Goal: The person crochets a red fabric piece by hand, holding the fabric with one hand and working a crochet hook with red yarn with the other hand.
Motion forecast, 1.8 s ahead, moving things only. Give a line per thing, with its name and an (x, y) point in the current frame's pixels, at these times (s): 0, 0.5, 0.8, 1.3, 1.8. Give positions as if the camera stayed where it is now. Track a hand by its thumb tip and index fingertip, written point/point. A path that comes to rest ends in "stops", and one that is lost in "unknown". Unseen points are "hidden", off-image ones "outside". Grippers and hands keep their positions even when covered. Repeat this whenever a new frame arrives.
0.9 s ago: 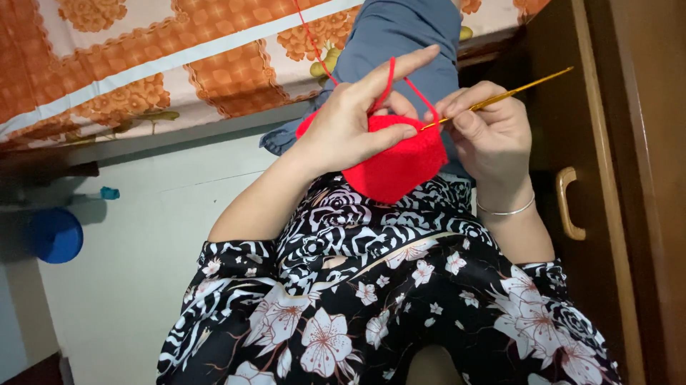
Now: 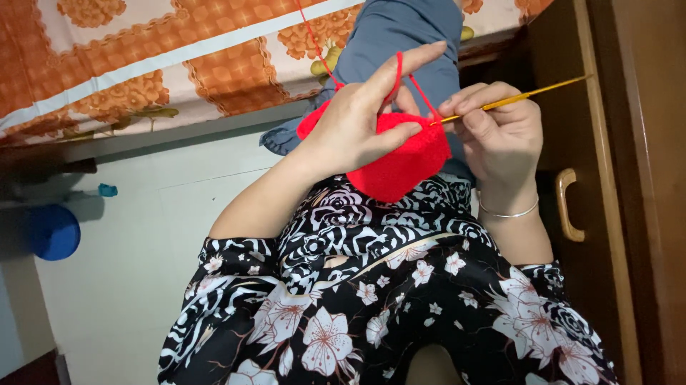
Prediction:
red crochet fabric with working yarn: (398, 163) (400, 163) (402, 161) (409, 153) (408, 150)
gold crochet hook: (508, 101) (517, 109) (520, 125) (502, 154) (513, 137)
left hand: (410, 130)/(433, 53) (410, 129)/(435, 53) (414, 125)/(438, 55) (427, 115)/(433, 50) (428, 114)/(423, 39)
right hand: (469, 111)/(466, 110) (461, 115)/(464, 111) (452, 115)/(457, 115) (452, 117)/(452, 115) (453, 113)/(459, 103)

